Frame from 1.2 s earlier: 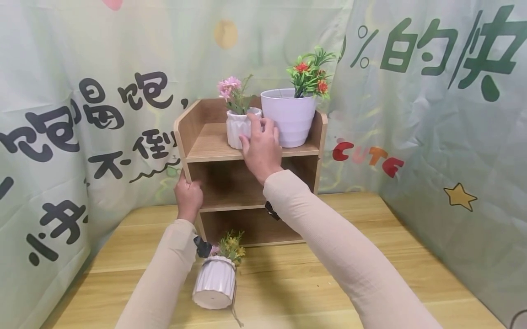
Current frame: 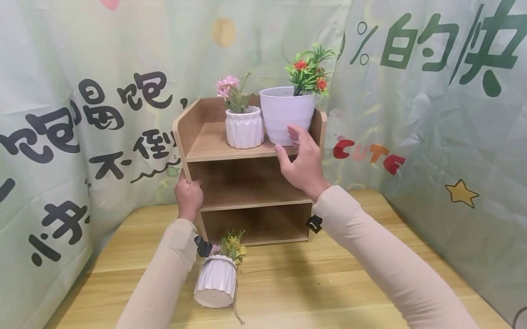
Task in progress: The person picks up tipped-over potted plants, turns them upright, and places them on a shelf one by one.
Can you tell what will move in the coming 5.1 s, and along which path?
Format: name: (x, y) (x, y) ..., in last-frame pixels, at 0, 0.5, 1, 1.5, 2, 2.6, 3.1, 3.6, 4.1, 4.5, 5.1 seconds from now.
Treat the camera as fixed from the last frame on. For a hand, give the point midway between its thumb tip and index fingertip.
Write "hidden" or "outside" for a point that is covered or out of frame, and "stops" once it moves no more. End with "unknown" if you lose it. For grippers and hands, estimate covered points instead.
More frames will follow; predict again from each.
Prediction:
left hand: (199, 174) (199, 174) (200, 177) (199, 177) (200, 183) (207, 221) (220, 255) (219, 269) (221, 268) (222, 264) (225, 259)
right hand: (287, 135) (317, 138) (322, 149) (318, 150) (318, 155) stops

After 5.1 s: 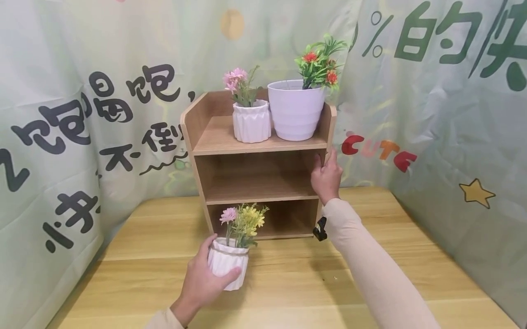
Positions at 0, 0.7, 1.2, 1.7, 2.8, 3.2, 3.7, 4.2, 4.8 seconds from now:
white ribbed pot with yellow and pink flowers and twine: (228, 260) (216, 241) (212, 229) (208, 217) (207, 194) (205, 188) (206, 176) (206, 167) (203, 155)
left hand: (231, 253) (216, 239) (212, 227) (207, 215) (207, 192) (205, 186) (206, 173) (207, 163) (203, 151)

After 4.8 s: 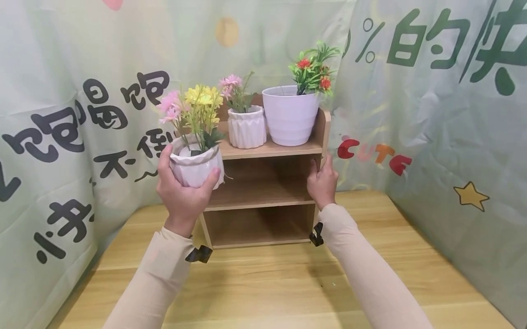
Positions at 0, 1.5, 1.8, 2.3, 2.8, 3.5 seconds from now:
white ribbed pot with yellow and pink flowers and twine: (197, 161) (208, 138) (208, 135) (210, 131) stops
left hand: (197, 157) (215, 136) (213, 132) (214, 126) (220, 126) (223, 128)

